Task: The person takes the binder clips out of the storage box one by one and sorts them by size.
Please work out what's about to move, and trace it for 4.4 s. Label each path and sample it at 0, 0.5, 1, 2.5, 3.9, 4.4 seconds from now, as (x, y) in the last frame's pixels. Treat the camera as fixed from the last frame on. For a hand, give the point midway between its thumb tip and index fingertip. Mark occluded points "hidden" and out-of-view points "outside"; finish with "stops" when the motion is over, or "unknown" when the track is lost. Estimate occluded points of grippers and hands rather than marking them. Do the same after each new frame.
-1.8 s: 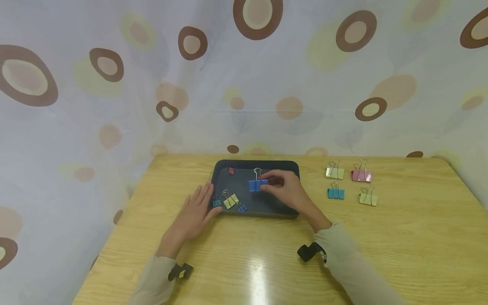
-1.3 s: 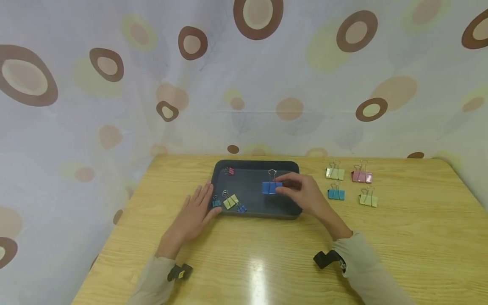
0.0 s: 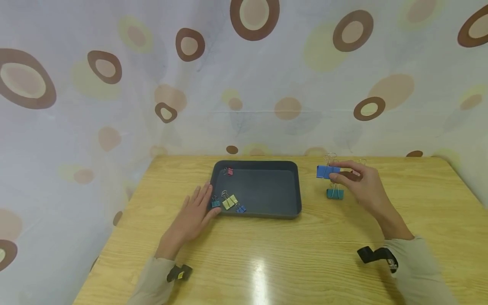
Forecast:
large blue binder clip: (328, 172) (359, 171) (384, 170) (389, 178) (388, 179) hidden
right hand: (332, 170) (364, 168) (389, 167) (392, 174) (386, 168) (356, 171)

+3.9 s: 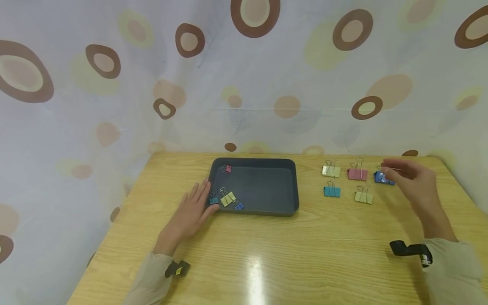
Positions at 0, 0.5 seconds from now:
right hand: (383, 167) (353, 170)

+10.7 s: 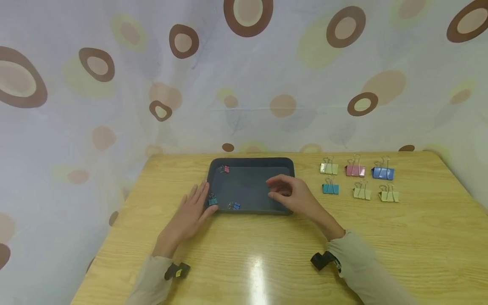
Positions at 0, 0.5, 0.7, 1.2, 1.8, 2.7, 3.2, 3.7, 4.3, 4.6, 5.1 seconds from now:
small blue binder clip: (236, 206) (236, 206) (236, 206) (236, 206) (236, 206) (265, 194) (286, 196) (307, 201) (326, 205) (331, 206) (332, 206)
right hand: (273, 188) (250, 196) (244, 199) (241, 203) (243, 205) (270, 195) (292, 195) (311, 199) (331, 201) (335, 203) (336, 204)

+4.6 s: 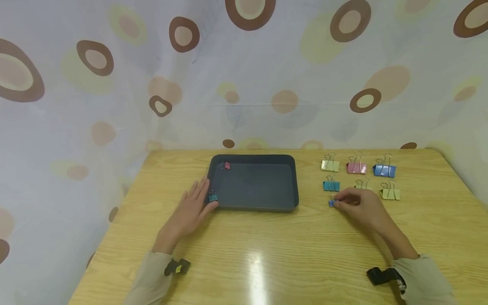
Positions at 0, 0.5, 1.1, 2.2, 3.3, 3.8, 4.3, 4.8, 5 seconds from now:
small teal binder clip: (213, 198) (213, 198) (213, 198) (213, 198) (213, 198) (213, 199) (226, 195) (247, 191) (260, 191)
right hand: (336, 200) (336, 201) (338, 192) (256, 191) (220, 193) (220, 197) (232, 193) (253, 189) (265, 188)

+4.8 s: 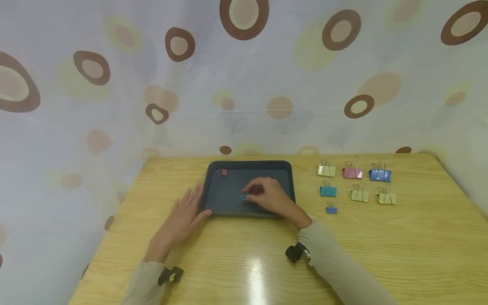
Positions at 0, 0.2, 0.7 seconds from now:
small teal binder clip: (244, 197) (257, 197) (282, 202)
right hand: (250, 195) (262, 194) (287, 201)

